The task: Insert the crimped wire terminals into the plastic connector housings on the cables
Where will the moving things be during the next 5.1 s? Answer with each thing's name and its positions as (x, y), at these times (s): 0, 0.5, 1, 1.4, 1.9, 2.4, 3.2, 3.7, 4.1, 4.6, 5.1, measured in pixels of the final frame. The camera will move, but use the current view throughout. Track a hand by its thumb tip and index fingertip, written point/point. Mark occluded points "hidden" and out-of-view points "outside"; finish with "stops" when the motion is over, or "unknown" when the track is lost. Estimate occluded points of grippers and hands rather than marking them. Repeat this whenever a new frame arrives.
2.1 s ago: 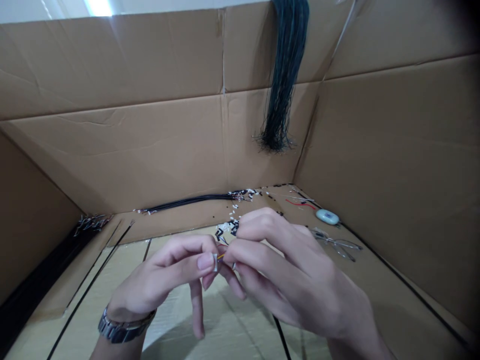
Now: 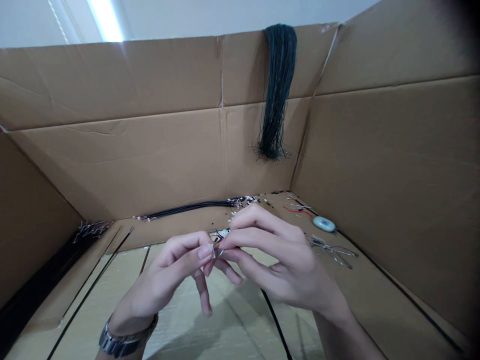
small white plastic connector housing: (214, 252) (210, 253) (215, 261) (215, 237) (209, 224) (209, 221) (212, 221) (207, 236) (206, 258) (203, 271) (204, 272)
black cable with colored crimped wires: (268, 302) (265, 304) (271, 302) (266, 295) (259, 304) (256, 307) (249, 293) (249, 311) (248, 318) (252, 337) (253, 342)
left hand: (212, 247)/(207, 277) (209, 246)/(203, 275) (218, 255)/(212, 282) (201, 237)/(196, 238) (206, 234)/(206, 237) (207, 229)/(209, 230) (209, 232)/(216, 231) (204, 229)/(199, 259) (202, 249)/(197, 284) (202, 262)/(192, 296) (203, 265)/(192, 296)
right hand: (230, 245)/(222, 252) (227, 255)/(222, 257) (230, 261)/(225, 266) (229, 239)/(228, 243) (222, 232)/(219, 237) (220, 229)/(215, 234) (216, 220)/(218, 229) (215, 243)/(211, 251) (228, 265)/(212, 264) (233, 280)/(208, 290) (230, 287)/(209, 294)

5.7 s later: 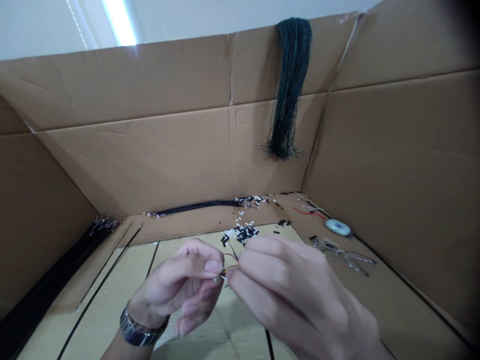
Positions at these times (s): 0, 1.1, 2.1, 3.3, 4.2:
small white plastic connector housing: (220, 273) (225, 253) (220, 258) (221, 256) (222, 250)
black cable with colored crimped wires: (269, 340) (269, 322) (290, 351) outside (290, 345)
left hand: (218, 265)/(199, 296) (222, 254)/(233, 256) (226, 260)/(235, 266) (226, 258)/(236, 259) (222, 249)/(232, 253)
right hand: (260, 291)/(223, 289) (245, 251)/(240, 260) (247, 257)/(244, 271) (247, 256)/(239, 264) (245, 249)/(232, 257)

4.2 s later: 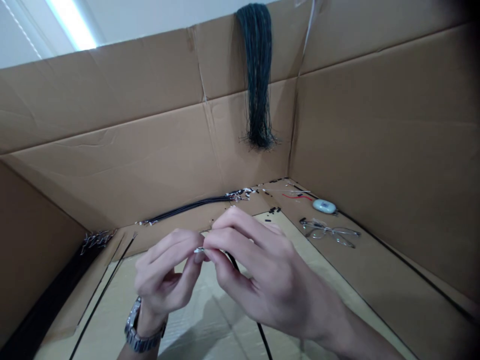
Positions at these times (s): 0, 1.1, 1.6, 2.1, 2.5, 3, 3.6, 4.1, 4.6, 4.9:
small white plastic connector housing: (198, 250) (203, 246) (200, 250) (199, 251) (201, 252) (202, 252) (203, 242) (207, 237) (203, 239) (202, 244)
black cable with colored crimped wires: (262, 333) (255, 321) (257, 333) (258, 335) (258, 333) (259, 338) (257, 324) (251, 298) (245, 294) (235, 292)
left hand: (200, 248)/(208, 251) (202, 245)/(209, 256) (202, 249)/(208, 257) (202, 249)/(209, 255) (204, 250)/(211, 257) (201, 249)/(211, 255) (199, 241)/(213, 246) (205, 238)/(212, 243) (204, 244)/(210, 247) (195, 247)/(205, 265)
right hand: (215, 246)/(205, 256) (221, 244)/(213, 251) (219, 250)/(213, 260) (220, 250)/(214, 263) (220, 251)/(215, 263) (218, 254)/(212, 260) (220, 241)/(212, 253) (216, 235)/(208, 236) (216, 245)/(203, 256) (214, 247)/(200, 261)

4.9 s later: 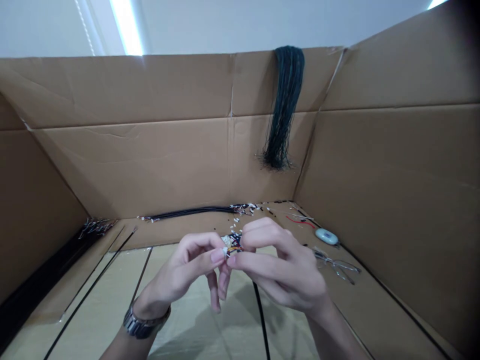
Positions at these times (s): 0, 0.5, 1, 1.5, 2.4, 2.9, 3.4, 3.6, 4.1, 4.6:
small white plastic connector housing: (226, 251) (226, 255) (225, 252) (226, 255) (235, 269) (237, 273) (239, 271) (240, 272) (243, 271) (237, 258)
black cable with colored crimped wires: (259, 302) (257, 310) (260, 310) (261, 313) (287, 345) (298, 355) outside outside outside (285, 327)
left hand: (220, 252)/(226, 272) (225, 256)/(228, 271) (221, 253)/(225, 270) (224, 257)/(230, 271) (230, 271)/(238, 283) (235, 275)/(241, 288) (239, 275)/(242, 290) (238, 277)/(244, 290) (245, 276)/(248, 292) (232, 260)/(238, 275)
right hand: (240, 256)/(228, 266) (244, 259)/(233, 267) (243, 261)/(238, 268) (240, 261)/(237, 267) (249, 276)/(254, 292) (250, 278)/(253, 295) (251, 278)/(246, 293) (250, 277)/(246, 289) (252, 273)/(252, 292) (251, 260)/(252, 271)

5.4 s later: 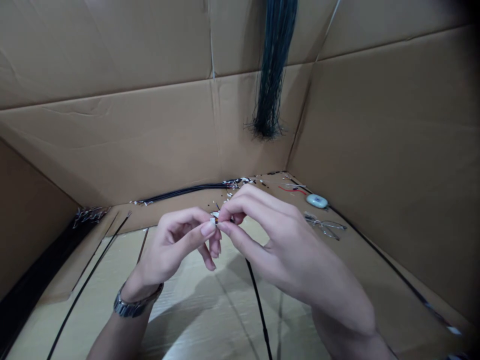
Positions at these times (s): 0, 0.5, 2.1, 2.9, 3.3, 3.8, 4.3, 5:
small white plastic connector housing: (213, 221) (205, 224) (198, 215) (203, 223) (196, 218) (194, 227) (186, 218) (207, 219)
black cable with colored crimped wires: (257, 292) (241, 288) (250, 282) (236, 277) (237, 275) (238, 281) (231, 277) (248, 286)
left hand: (214, 225)/(220, 238) (206, 228)/(213, 242) (201, 214)/(205, 229) (203, 222)/(208, 241) (194, 217)/(200, 233) (193, 226)/(193, 239) (187, 216)/(191, 231) (209, 221)/(221, 231)

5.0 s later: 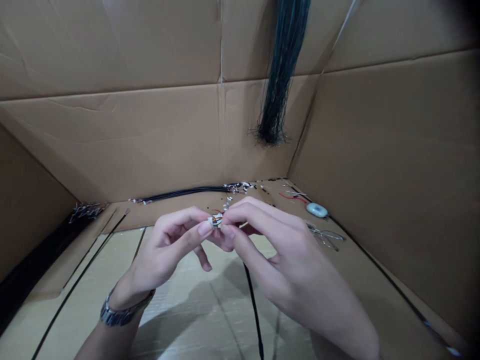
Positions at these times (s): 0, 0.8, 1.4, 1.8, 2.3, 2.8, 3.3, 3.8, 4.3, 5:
small white plastic connector housing: (211, 222) (215, 215) (197, 228) (198, 233) (194, 255) (198, 255) (201, 247) (209, 232) (200, 226) (200, 222)
black cable with colored crimped wires: (251, 294) (252, 287) (235, 307) (231, 302) (241, 327) (251, 329) (256, 342) (260, 332) (243, 282) (244, 283)
left hand: (213, 224)/(224, 235) (209, 231)/(216, 231) (183, 236)/(198, 266) (197, 234)/(194, 262) (198, 265)/(207, 296) (200, 262)/(211, 288) (207, 254)/(201, 277) (214, 237)/(207, 266) (203, 230)/(222, 253) (199, 226)/(217, 250)
right hand: (223, 229)/(222, 246) (221, 226)/(219, 235) (213, 245)/(210, 256) (209, 239)/(208, 250) (211, 255)/(211, 276) (215, 254)/(213, 273) (220, 247)/(213, 263) (224, 237)/(211, 248) (221, 213)/(214, 193) (215, 221)/(215, 234)

